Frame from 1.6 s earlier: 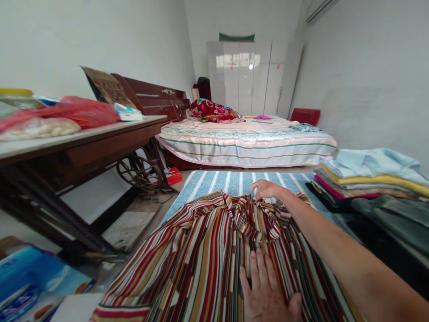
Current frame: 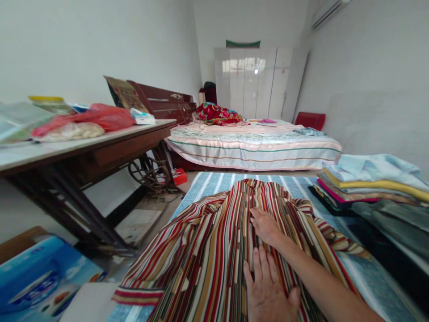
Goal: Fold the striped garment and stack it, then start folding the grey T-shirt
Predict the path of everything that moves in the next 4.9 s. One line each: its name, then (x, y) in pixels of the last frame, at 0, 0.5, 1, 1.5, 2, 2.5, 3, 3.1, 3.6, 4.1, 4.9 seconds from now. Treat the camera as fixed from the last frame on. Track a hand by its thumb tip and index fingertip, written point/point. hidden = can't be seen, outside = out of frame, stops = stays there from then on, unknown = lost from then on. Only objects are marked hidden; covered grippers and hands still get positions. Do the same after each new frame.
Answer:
multicolored striped shirt: (238, 261) (238, 263) (232, 274) (240, 265) (236, 252) (235, 251) (236, 251) (236, 251) (237, 251) (237, 253) (240, 254)
left hand: (301, 286)/(270, 253) (297, 289)/(270, 253) (266, 284)/(271, 266) (229, 217)/(233, 219) (216, 198)/(213, 197) (216, 189)/(209, 191) (218, 195)/(216, 193) (218, 193)/(216, 191) (218, 186)/(215, 186) (214, 201)/(214, 199) (229, 232)/(228, 220)
right hand: (253, 219)/(250, 212) (252, 225)/(249, 214) (251, 228)/(246, 219) (249, 234)/(245, 222) stops

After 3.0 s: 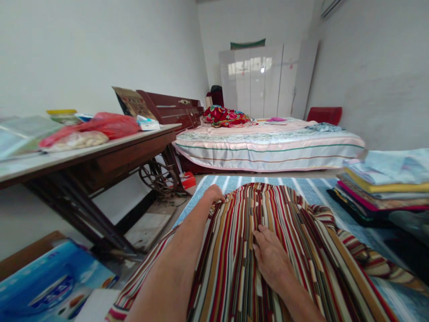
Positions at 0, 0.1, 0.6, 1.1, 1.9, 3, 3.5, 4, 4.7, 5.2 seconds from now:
multicolored striped shirt: (244, 263) (244, 263) (244, 264) (244, 267) (247, 270) (251, 280) (258, 273) (270, 266) (273, 270) (270, 265)
left hand: (223, 200)/(221, 198) (223, 197)/(221, 196) (222, 191)/(220, 191) (218, 207)/(218, 204) (234, 243)/(233, 229) (259, 279)/(262, 252) (276, 230)/(275, 222) (283, 205)/(276, 195) (287, 207)/(277, 197) (287, 208)/(278, 199)
right hand: (258, 246)/(253, 233) (258, 246)/(253, 233) (258, 246)/(253, 233) (258, 245)/(253, 233) (258, 244)/(253, 232) (254, 241)/(251, 229) (321, 211)/(323, 210) (334, 214)/(337, 209) outside (384, 209)/(382, 201)

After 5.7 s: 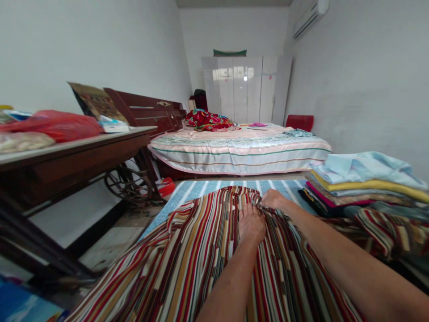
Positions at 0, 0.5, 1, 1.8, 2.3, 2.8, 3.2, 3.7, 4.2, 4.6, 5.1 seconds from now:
multicolored striped shirt: (231, 267) (230, 270) (228, 273) (230, 276) (229, 276) (232, 276) stops
right hand: (260, 201)/(262, 198) (259, 193)/(265, 203) (249, 190)/(252, 191) (249, 189)/(252, 188) (255, 189)/(256, 187) (275, 202)/(280, 199) (279, 203)/(283, 203) (261, 197)/(264, 195) unknown

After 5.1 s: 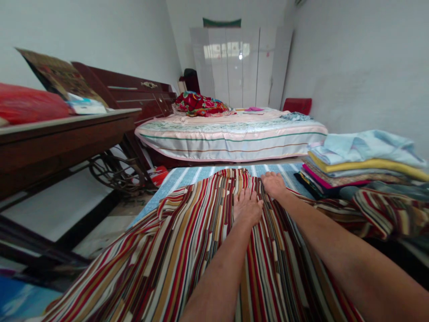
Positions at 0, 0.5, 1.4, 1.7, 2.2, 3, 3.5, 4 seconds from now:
multicolored striped shirt: (223, 255) (224, 255) (237, 254) (238, 249) (242, 246) (245, 244) (243, 241) (248, 250)
left hand: (262, 200)/(255, 192) (260, 198)/(254, 190) (269, 189)/(271, 188) (267, 186)/(269, 187) (263, 177)/(259, 172) (259, 177)/(259, 175) (272, 192)/(271, 191) (280, 196)/(274, 190)
right hand: (264, 181)/(262, 181) (275, 191)/(271, 190) (386, 197)/(395, 198) (393, 197)/(393, 199) (402, 210)/(405, 214) outside (425, 199)/outside outside

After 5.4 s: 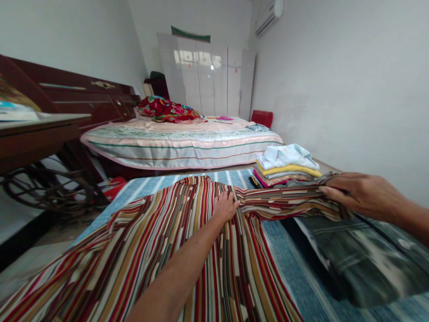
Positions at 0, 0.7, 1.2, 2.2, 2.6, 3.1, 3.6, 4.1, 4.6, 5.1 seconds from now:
multicolored striped shirt: (193, 258) (193, 256) (193, 259) (193, 268) (191, 275) (190, 276) (192, 276) (194, 280) (181, 317) outside
left hand: (239, 201)/(233, 195) (239, 201)/(233, 195) (239, 201)/(233, 196) (240, 201)/(234, 196) (233, 203)/(233, 201) (244, 221)/(242, 212) (250, 224)/(242, 212) (250, 223)/(243, 212) (244, 252)/(239, 235) outside/(170, 292)
right hand: (326, 190)/(328, 195) (323, 189)/(329, 187) (323, 175)/(326, 176) (325, 212)/(319, 210) (275, 265)/(272, 275) (255, 226)/(255, 227) (257, 219)/(260, 223) (259, 238)/(256, 241) (267, 271)/(263, 271) outside

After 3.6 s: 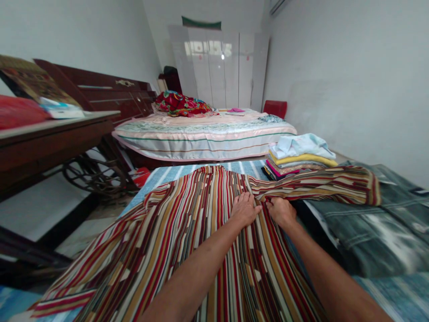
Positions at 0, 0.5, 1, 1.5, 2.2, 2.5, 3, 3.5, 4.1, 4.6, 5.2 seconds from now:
multicolored striped shirt: (211, 245) (213, 248) (205, 271) (200, 301) (198, 292) (201, 268) (198, 258) (201, 249) (207, 254) (206, 265) (200, 301)
left hand: (261, 207)/(254, 197) (261, 206)/(254, 197) (256, 229)/(251, 216) (199, 273)/(195, 253) (187, 257)/(186, 242) (190, 245)/(183, 230) (182, 226)/(175, 217) (185, 207)/(179, 202) (205, 217)/(199, 209) (210, 243)/(204, 225) outside
right hand: (268, 203)/(271, 207) (270, 218)/(267, 222) (276, 244)/(272, 244) outside/(278, 289) (245, 268)/(252, 239) (248, 235)/(256, 218) (249, 237)/(258, 220) (249, 237)/(258, 220) (249, 234)/(259, 218) (250, 232)/(260, 216) (262, 254)/(266, 230)

